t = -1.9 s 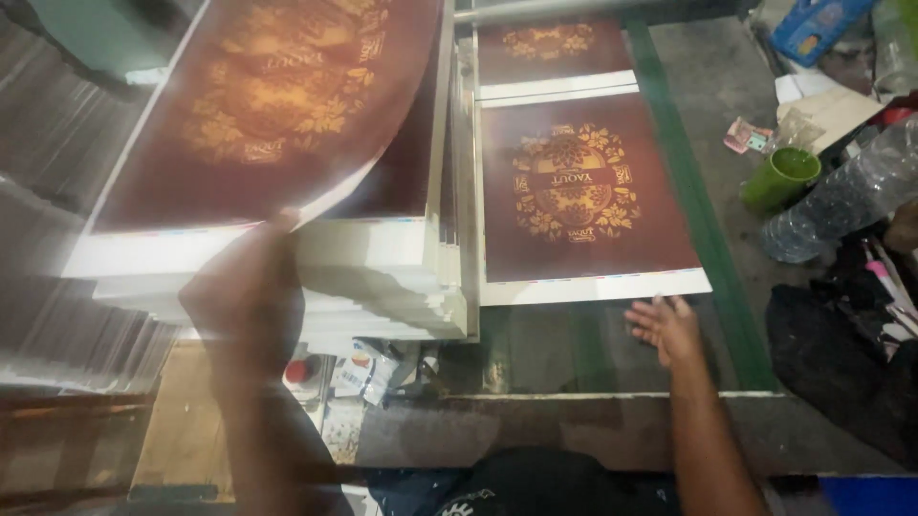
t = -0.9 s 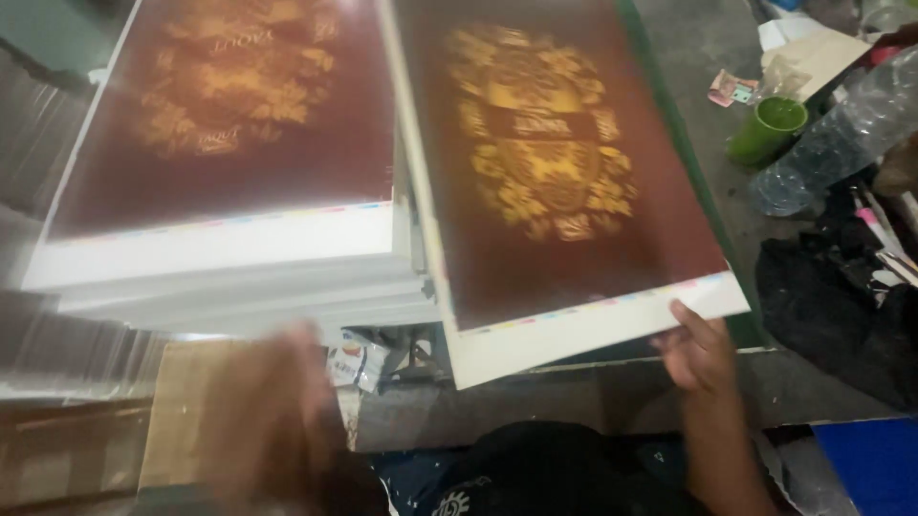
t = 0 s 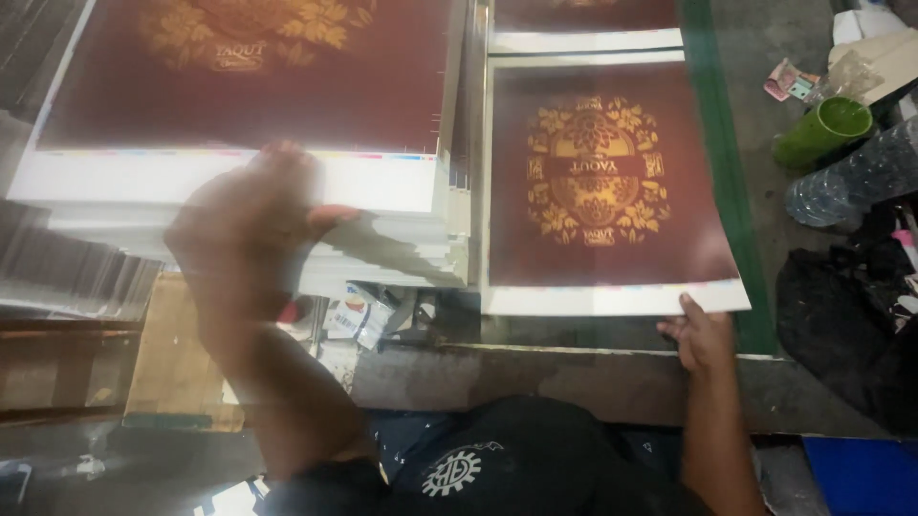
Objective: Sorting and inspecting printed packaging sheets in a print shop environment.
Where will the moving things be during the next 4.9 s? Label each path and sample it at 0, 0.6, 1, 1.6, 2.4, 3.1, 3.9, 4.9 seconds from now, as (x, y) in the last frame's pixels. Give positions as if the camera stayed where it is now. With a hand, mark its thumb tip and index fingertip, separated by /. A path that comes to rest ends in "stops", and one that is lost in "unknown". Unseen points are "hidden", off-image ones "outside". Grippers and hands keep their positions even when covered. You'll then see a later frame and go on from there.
maroon sheet with gold print: (597, 175) (606, 114) (606, 114) (606, 114) (606, 114) hidden hidden hidden
maroon sheet with gold print: (247, 50) (301, 10) (452, 47) (614, 139) (595, 165) (639, 83) stops
maroon sheet with gold print: hidden hidden (153, 25) (153, 25) (241, 55) (375, 32) (620, 132) (593, 143)
maroon sheet with gold print: hidden hidden hidden hidden hidden (96, 34) (96, 34) (252, 19)
left hand: (355, 209)/(292, 159) (392, 174)/(372, 169) (608, 300)/(592, 272) (354, 246)/(330, 226) (312, 186)/(288, 167) (529, 254)/(500, 229) (352, 206)/(316, 169) (312, 166)/(294, 154)
right hand: (684, 294)/(689, 281) (649, 285)/(642, 266) (631, 266)/(619, 232) (717, 320)/(722, 303) (687, 282)/(691, 270) (629, 270)/(613, 251) (712, 321)/(719, 310) (674, 252)/(675, 244)

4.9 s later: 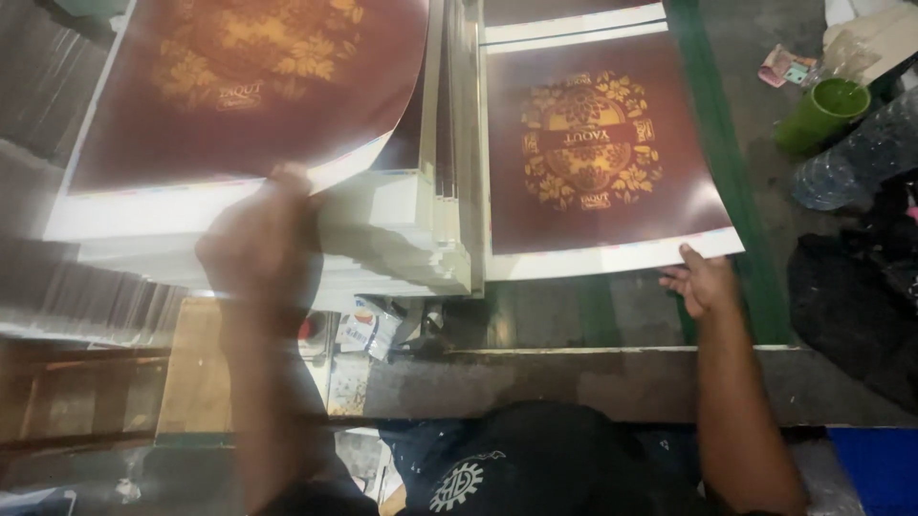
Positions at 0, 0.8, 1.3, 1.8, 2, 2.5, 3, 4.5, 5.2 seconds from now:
maroon sheet with gold print: (591, 146) (566, 17) (566, 17) (566, 17) (566, 17) (566, 17) hidden hidden hidden
maroon sheet with gold print: (251, 60) (392, 60) (524, 87) (643, 186) (615, 204) (581, 137) (657, 76) hidden hidden
maroon sheet with gold print: hidden (250, 61) (250, 61) (250, 61) (259, 82) (264, 80) (416, 86) (731, 159) (638, 135)
maroon sheet with gold print: hidden hidden hidden hidden hidden hidden (152, 87) (481, 94) (246, 69)
left hand: (316, 190)/(299, 181) (546, 246)/(527, 221) (509, 428)/(494, 391) (374, 234)/(297, 185) (363, 238)/(317, 204) (296, 229)/(308, 219) (586, 269)/(554, 254) (431, 289)/(354, 185) (219, 256)/(203, 193)
right hand: (684, 248)/(684, 239) (614, 269)/(604, 234) (672, 264)/(667, 257) (757, 347)/(762, 337) (733, 334)/(735, 313) (674, 241)/(672, 236) (661, 275)/(641, 242) (728, 250)/(714, 235) (746, 271)/(745, 261)

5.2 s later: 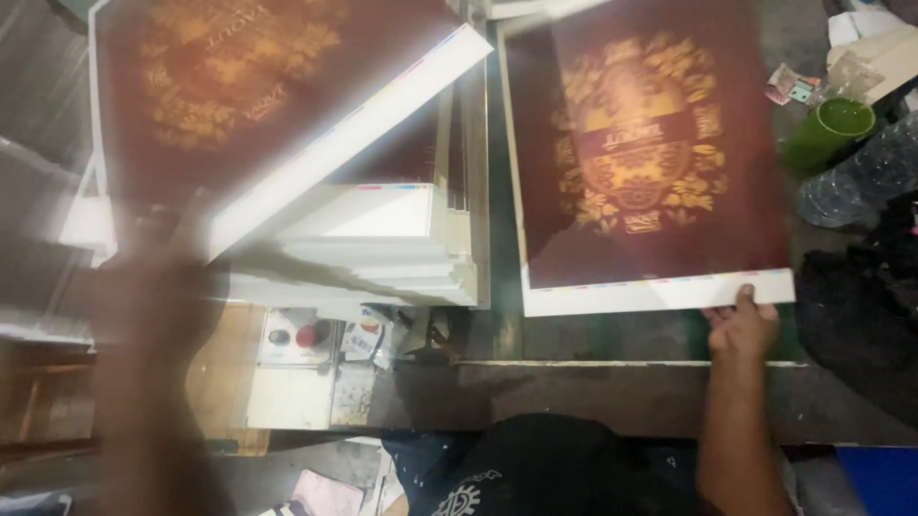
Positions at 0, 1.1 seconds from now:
maroon sheet with gold print: (638, 143) (568, 26)
maroon sheet with gold print: (244, 72) (245, 38)
left hand: (213, 258)/(198, 196) (197, 273)/(189, 202)
right hand: (748, 281)/(747, 271) (638, 117)/(658, 118)

